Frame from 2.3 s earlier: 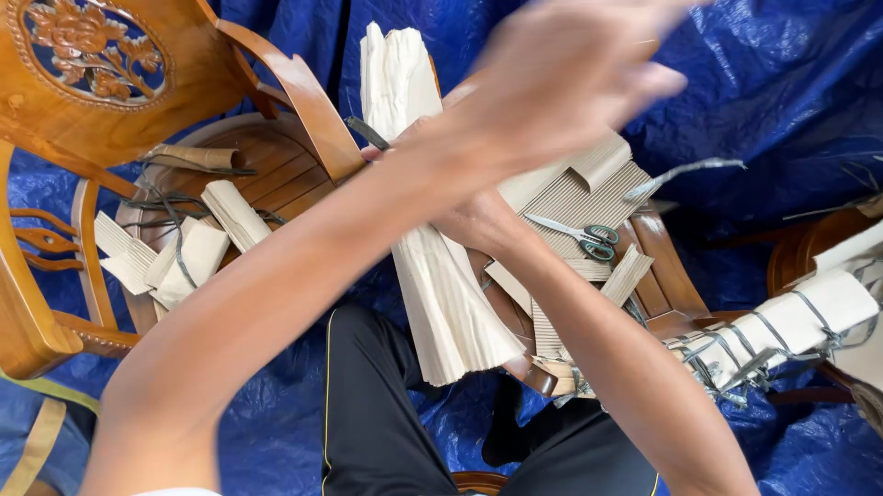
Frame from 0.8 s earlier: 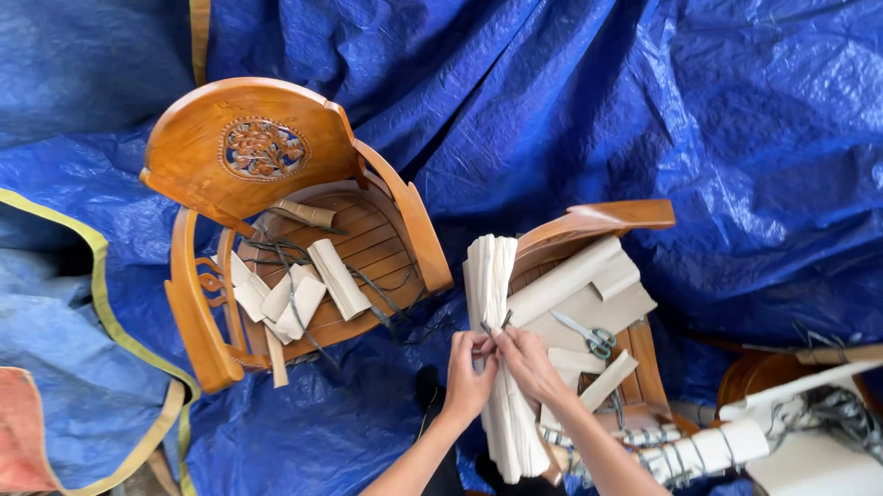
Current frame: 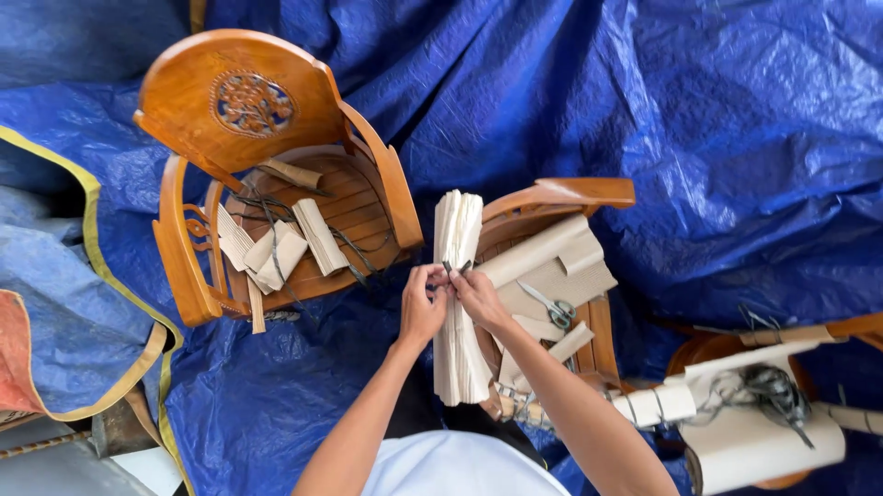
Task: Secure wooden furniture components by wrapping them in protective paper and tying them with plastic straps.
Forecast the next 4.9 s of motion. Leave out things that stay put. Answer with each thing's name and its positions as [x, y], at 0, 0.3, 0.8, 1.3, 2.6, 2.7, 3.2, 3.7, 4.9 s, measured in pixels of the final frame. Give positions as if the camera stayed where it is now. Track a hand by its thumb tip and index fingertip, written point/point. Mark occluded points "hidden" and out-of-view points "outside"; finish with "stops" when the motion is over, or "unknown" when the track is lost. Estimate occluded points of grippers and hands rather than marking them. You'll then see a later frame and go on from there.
dark grey plastic strap: [457, 269] [453, 272] [435, 277] [438, 281] [449, 277] [449, 277] [450, 277] [451, 286] [459, 287]
left hand: [441, 282]/[440, 269] [446, 278]/[442, 276] [423, 277]/[424, 276] [432, 284]/[432, 280] [422, 260]/[429, 267] [414, 256]/[423, 263] [415, 260]/[423, 270] stops
right hand: [452, 272]/[449, 288] [452, 275]/[453, 290] [443, 268]/[435, 277] [440, 288]/[440, 282] [474, 275]/[468, 280] [480, 278]/[473, 283] [467, 278]/[457, 278] [468, 281]/[466, 289] [466, 287]/[467, 294]

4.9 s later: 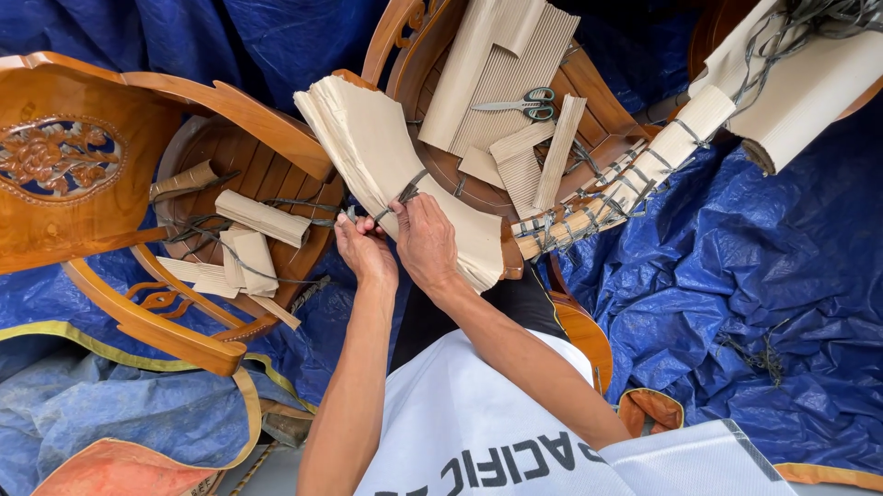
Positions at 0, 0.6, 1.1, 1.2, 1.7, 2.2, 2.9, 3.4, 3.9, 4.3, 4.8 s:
dark grey plastic strap: [395, 204] [390, 209] [392, 209] [392, 209] [392, 210] [397, 216] [395, 210] [406, 210] [379, 230] [377, 222] [385, 213]
left hand: [338, 214]/[353, 216] [336, 215]/[351, 219] [337, 214]/[351, 221] [337, 214]/[351, 220] [337, 220]/[351, 223] [338, 223]/[351, 230] [352, 213]/[362, 219] [365, 210]/[375, 215] [345, 240]/[363, 240] [361, 218]/[358, 220] [377, 245]/[373, 242]
right hand: [394, 206]/[403, 210] [391, 203]/[396, 211] [390, 204]/[398, 214] [390, 204]/[399, 214] [389, 209]/[400, 217] [403, 202]/[399, 213] [403, 212]/[399, 209] [407, 204]/[408, 210] [381, 219]/[384, 216] [379, 243]/[383, 233] [385, 222]/[400, 226]

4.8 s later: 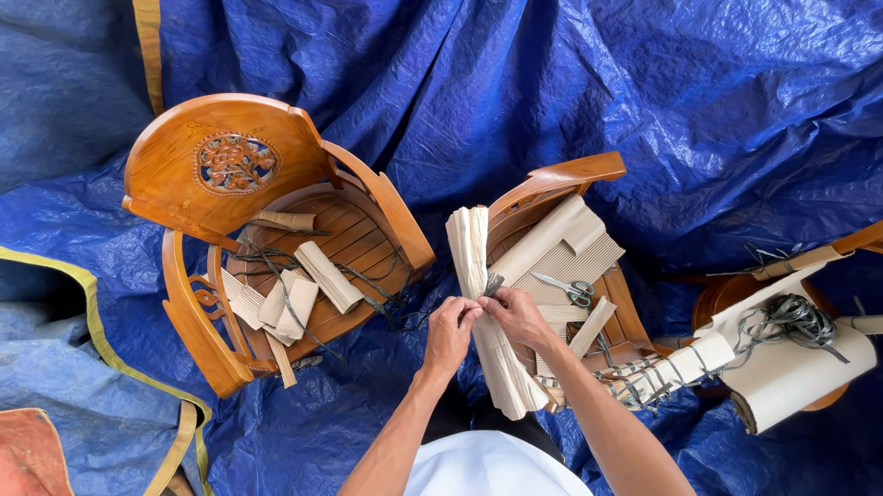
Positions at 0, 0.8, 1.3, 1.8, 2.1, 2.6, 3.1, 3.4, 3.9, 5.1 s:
dark grey plastic strap: [487, 292] [482, 313] [485, 308] [486, 304] [484, 303] [486, 305] [482, 302] stops
left hand: [478, 310]/[474, 307] [479, 311]/[474, 308] [477, 305]/[477, 297] [476, 304]/[480, 296] [477, 302]/[476, 297] [475, 303]/[473, 295] [468, 298]/[466, 289] [460, 298]/[459, 283] [404, 318]/[388, 306] [309, 234]/[312, 222]
right hand: [480, 300]/[484, 309] [488, 318]/[488, 301] [487, 308]/[490, 301] [486, 308]/[490, 299] [486, 308]/[490, 301] [491, 309]/[493, 305] [490, 308]/[495, 306] [477, 314]/[494, 294] [459, 311]/[484, 282] [478, 320]/[513, 294]

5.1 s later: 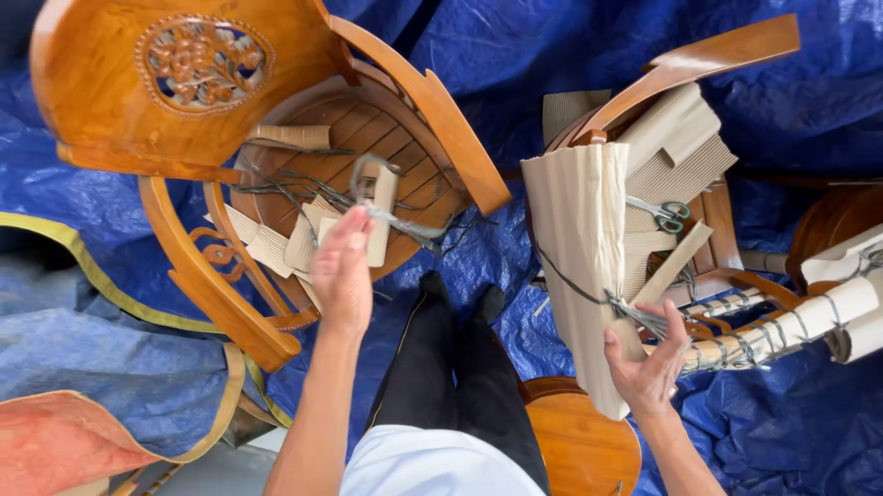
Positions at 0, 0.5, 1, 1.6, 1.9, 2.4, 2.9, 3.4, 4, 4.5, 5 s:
dark grey plastic strap: [375, 211] outside outside [562, 236] [552, 233] [545, 232] [500, 302] [594, 329] [610, 337] [633, 344] [670, 329]
left hand: [366, 237]/[364, 215] outside [540, 389]/[546, 376] [504, 270]/[504, 269] [503, 264]/[504, 265] [504, 272]/[510, 275] [501, 298]/[508, 301] [568, 346]/[566, 336] [585, 351]/[581, 341] [659, 348]/[657, 337] [704, 353]/[689, 345]
right hand: [607, 331]/[669, 306] [681, 429]/[637, 421] outside [578, 262]/[574, 260] [564, 263]/[558, 260] [560, 261]/[554, 259] [617, 273]/[606, 275] [693, 340]/[681, 321] [713, 339]/[700, 323] [682, 325]/[677, 312] [677, 331]/[676, 320]

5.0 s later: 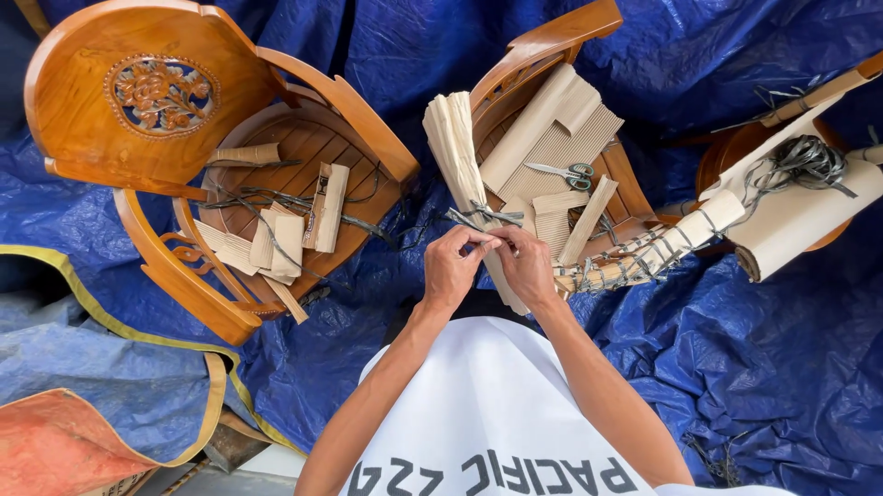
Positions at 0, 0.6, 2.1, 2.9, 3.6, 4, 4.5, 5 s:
left hand: [497, 244]/[487, 240] [481, 225]/[485, 227] [455, 233]/[467, 237] [438, 234]/[451, 239] [441, 239]/[445, 251] [435, 238]/[443, 249] [430, 242]/[438, 256] [432, 234]/[440, 250]
right hand: [495, 240]/[494, 232] [490, 235]/[493, 242] [517, 222]/[514, 224] [534, 217]/[517, 228] [543, 211]/[529, 224] [535, 223]/[517, 235] [505, 236]/[502, 234] [508, 250]/[515, 254]

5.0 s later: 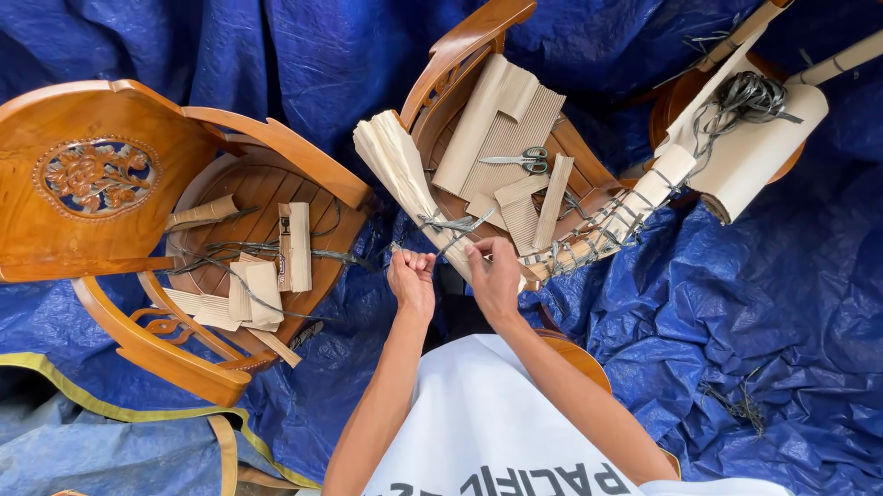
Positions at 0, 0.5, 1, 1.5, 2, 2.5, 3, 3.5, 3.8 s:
dark grey plastic strap: [450, 245] [450, 245] [451, 245] [450, 242] [443, 250] [454, 231] stops
left hand: [395, 246]/[406, 260] [400, 242]/[409, 258] [398, 237]/[416, 256] [399, 237]/[418, 256] [414, 245]/[429, 265] [458, 229]/[456, 219] [444, 247]/[444, 233] stops
right hand: [468, 247]/[477, 250] [453, 257]/[457, 248] [460, 243]/[466, 237] [459, 239]/[465, 238] [455, 242]/[453, 234] [452, 249]/[451, 241] [454, 233]/[457, 230] [454, 239]/[453, 231] [455, 247]/[451, 233]

